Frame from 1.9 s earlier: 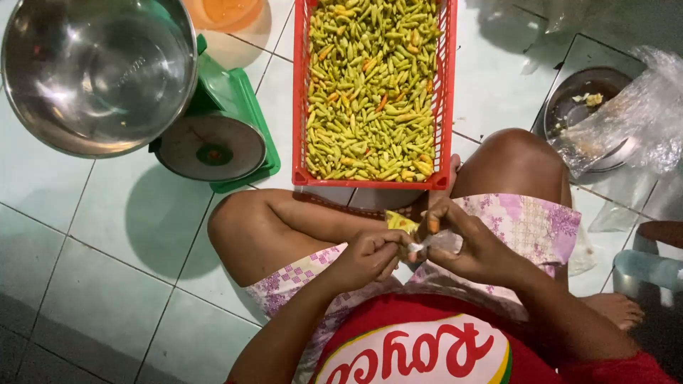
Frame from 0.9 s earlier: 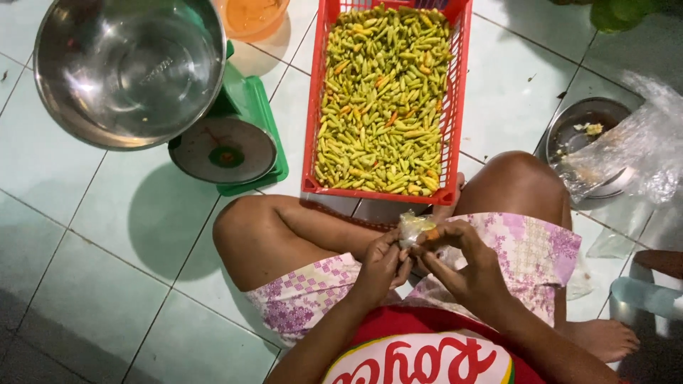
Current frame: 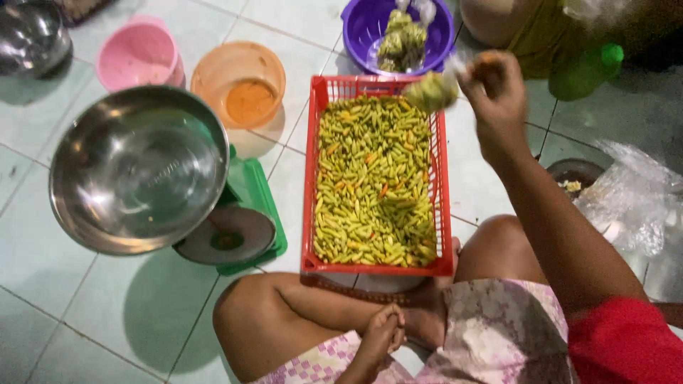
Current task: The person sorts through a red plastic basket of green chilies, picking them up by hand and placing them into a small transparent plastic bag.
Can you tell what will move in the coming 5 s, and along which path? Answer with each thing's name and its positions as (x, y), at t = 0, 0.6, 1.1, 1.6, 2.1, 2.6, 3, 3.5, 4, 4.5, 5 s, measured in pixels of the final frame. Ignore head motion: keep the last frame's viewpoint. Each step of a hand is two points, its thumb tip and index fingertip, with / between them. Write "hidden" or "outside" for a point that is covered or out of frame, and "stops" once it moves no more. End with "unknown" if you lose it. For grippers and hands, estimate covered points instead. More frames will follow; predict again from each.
small knotted clear bag of chilies: (432, 91) (410, 49) stops
clear plastic bag for chilies: hidden hidden (623, 209) (596, 241) (467, 264) (439, 282) (435, 305) (381, 277) (375, 280) (392, 308) (401, 274)
single green chili: hidden (469, 206) (469, 206) (469, 206) (469, 206) (469, 206) (471, 198) (474, 186) (477, 173) hidden hidden
left hand: (397, 315)/(400, 323) (386, 303)/(391, 311) (401, 306)/(406, 314) (407, 319)/(412, 326) (430, 335)/(438, 323) (407, 328)/(413, 329) (404, 351)/(408, 352) (359, 332)/(366, 326) (357, 334)/(365, 329) (358, 346)/(361, 352) (341, 319)/(313, 297)
right hand: (461, 80)/(476, 69) (516, 167)/(518, 153) (606, 256)/(629, 246) (598, 267)/(606, 233) (502, 321)/(492, 296) (488, 294)/(486, 271) (454, 248)/(444, 227) (454, 207)/(450, 196) (477, 181)/(482, 176) (402, 250)/(405, 240) (474, 249)/(469, 252)

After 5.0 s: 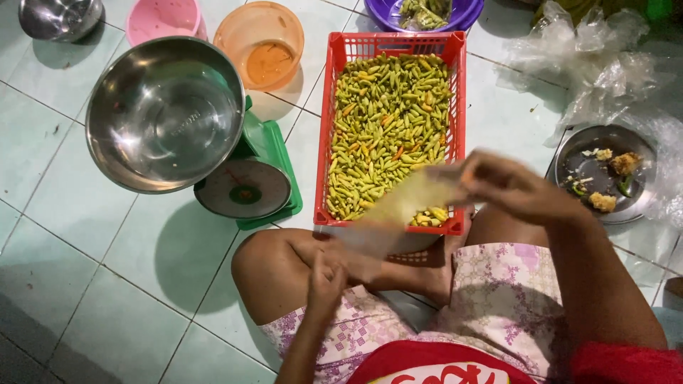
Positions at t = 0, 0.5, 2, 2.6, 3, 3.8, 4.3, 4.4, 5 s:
clear plastic bag for chilies: (397, 213) (332, 142) (334, 159) (331, 158) (326, 159) (326, 157) stops
left hand: (343, 268)/(318, 249) (369, 206)/(364, 183) (363, 185)/(364, 185) (366, 182)/(367, 185) (369, 184)/(370, 187) (365, 187)/(369, 186) (360, 182)/(360, 186) (362, 181)/(359, 188) (370, 182)/(371, 183)
right hand: (469, 188)/(465, 192) (371, 187)/(359, 182) (401, 217)/(399, 194) (404, 176)/(402, 170) (380, 164)/(378, 156) (385, 163)/(366, 168) (388, 141)/(377, 136) (413, 163)/(399, 140) (418, 175)/(414, 167)

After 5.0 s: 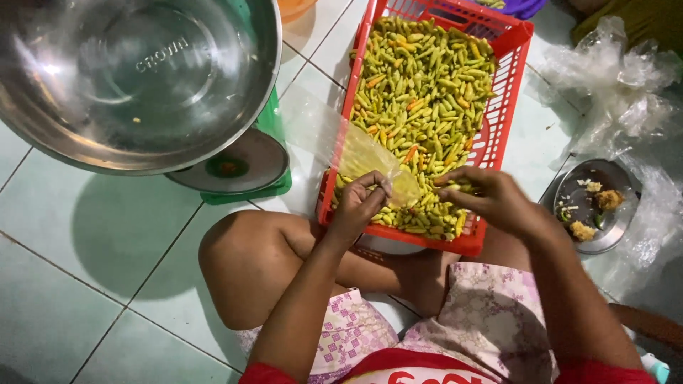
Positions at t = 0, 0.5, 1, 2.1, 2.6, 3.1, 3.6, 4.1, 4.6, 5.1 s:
clear plastic bag for chilies: (347, 146) (339, 148) (346, 157) (335, 179) (350, 170) (360, 171) (355, 173) (362, 184) (366, 183) (358, 184)
handful of green and red chilies: hidden hidden hidden hidden hidden (462, 173) (414, 182) hidden hidden hidden
left hand: (388, 190)/(391, 194) (395, 189)/(399, 197) (397, 195)/(402, 198) (384, 195)/(391, 187) (386, 192)/(387, 196) (386, 193)/(388, 192) (395, 198)/(396, 198) (392, 198)/(390, 198) (390, 197)/(389, 198) (395, 205)/(394, 201)
right hand: (448, 198)/(442, 185) (409, 184)/(400, 174) (416, 171)/(405, 172) (413, 176)/(404, 170) (392, 222)/(390, 202) (462, 192)/(449, 166) (422, 195)/(403, 176) (451, 165)/(436, 151) (421, 223)/(423, 211) (432, 199)/(415, 182)

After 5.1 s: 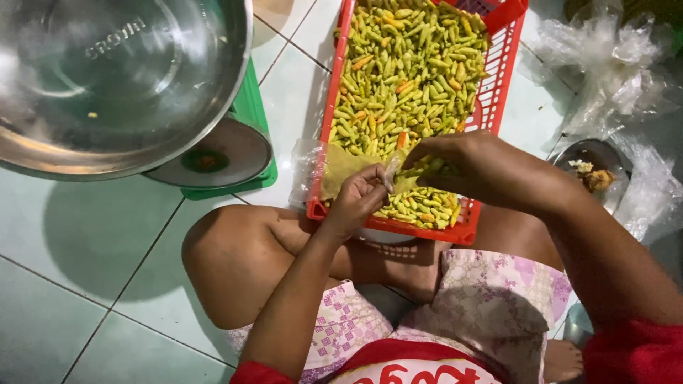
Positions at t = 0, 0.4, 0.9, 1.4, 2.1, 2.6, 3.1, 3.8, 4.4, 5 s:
clear plastic bag for chilies: (350, 169) (350, 169) (361, 168) (362, 187) (418, 151) (408, 165) (386, 185) (507, 264) (459, 275) (427, 259)
handful of green chilies: (425, 169) (410, 166) hidden hidden hidden hidden hidden hidden hidden hidden
left hand: (388, 190)/(388, 186) (390, 186)/(392, 186) (391, 185)/(396, 184) (404, 200)/(409, 201) (383, 189)/(378, 132) (396, 195)/(397, 171) (385, 203)/(398, 195) (482, 315)/(505, 298) (440, 307)/(454, 290) (410, 279)/(424, 276)
right hand: (429, 184)/(411, 166) (428, 175)/(404, 150) (427, 163)/(417, 155) (423, 205)/(407, 177) (496, 160)/(497, 144) (474, 131)/(467, 123) (443, 229)/(445, 231) (513, 262)/(468, 253) (483, 288)/(473, 272) (436, 299)/(445, 283)

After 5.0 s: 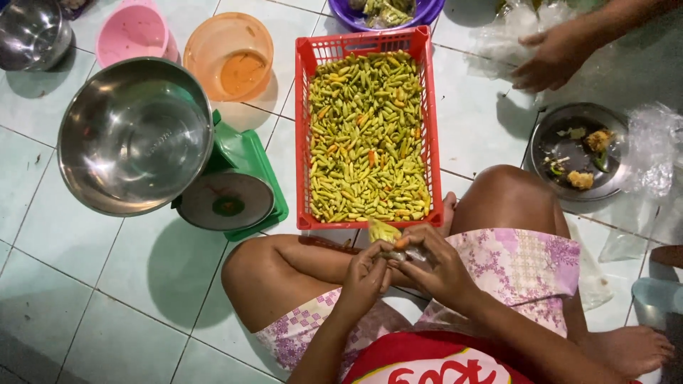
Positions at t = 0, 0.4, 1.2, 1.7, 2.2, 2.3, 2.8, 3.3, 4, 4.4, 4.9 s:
clear plastic bag for chilies: (388, 237) (402, 254) (409, 269) (399, 265) (404, 261) (404, 261) (399, 261) (398, 262) (390, 251) (401, 246) hidden
left hand: (387, 259)/(397, 254) (395, 267)/(401, 257) (407, 287)/(415, 291) (402, 284)/(406, 284) (405, 284)/(404, 287) (402, 283)/(401, 291) (402, 284)/(402, 294) (396, 284)/(399, 286) (388, 263)/(391, 276) (388, 271)/(395, 258) (390, 292)/(404, 280)
right hand: (398, 265)/(399, 249) (411, 266)/(407, 248) (410, 288)/(410, 271) (414, 289)/(413, 275) (420, 283)/(423, 266) (422, 281)/(427, 267) (410, 286)/(405, 259) (405, 291)/(407, 273) (400, 278)/(397, 263) (432, 259)/(435, 240) (374, 101)/(373, 93)

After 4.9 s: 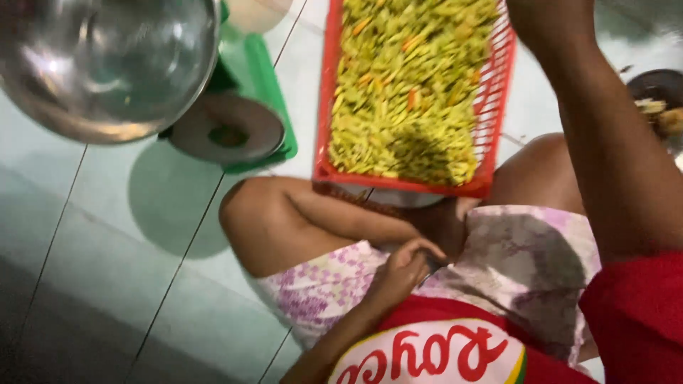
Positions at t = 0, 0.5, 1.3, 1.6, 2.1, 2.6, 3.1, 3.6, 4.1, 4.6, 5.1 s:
empty clear plastic bag: hidden hidden hidden hidden (660, 57) (395, 118) (400, 111) (387, 123) (398, 109) (370, 88) (372, 93)
left hand: (417, 262)/(437, 253) (435, 278)/(451, 278) (450, 274)/(464, 278) (449, 268)/(461, 271) (439, 231)/(446, 211) (403, 212)/(383, 176) (403, 191)/(409, 187) (377, 171)/(391, 174) (382, 165)/(399, 154) (376, 158)/(373, 174) (371, 152)/(372, 168)
right hand: (477, 15)/outside (394, 202)/(365, 183) (629, 119)/(657, 86) outside (598, 133)/(625, 117) (431, 207)/(423, 195) (436, 167)/(433, 164) (444, 139)/(442, 127) (436, 180)/(426, 168) (419, 109)/(415, 109) (416, 149)/(405, 118)

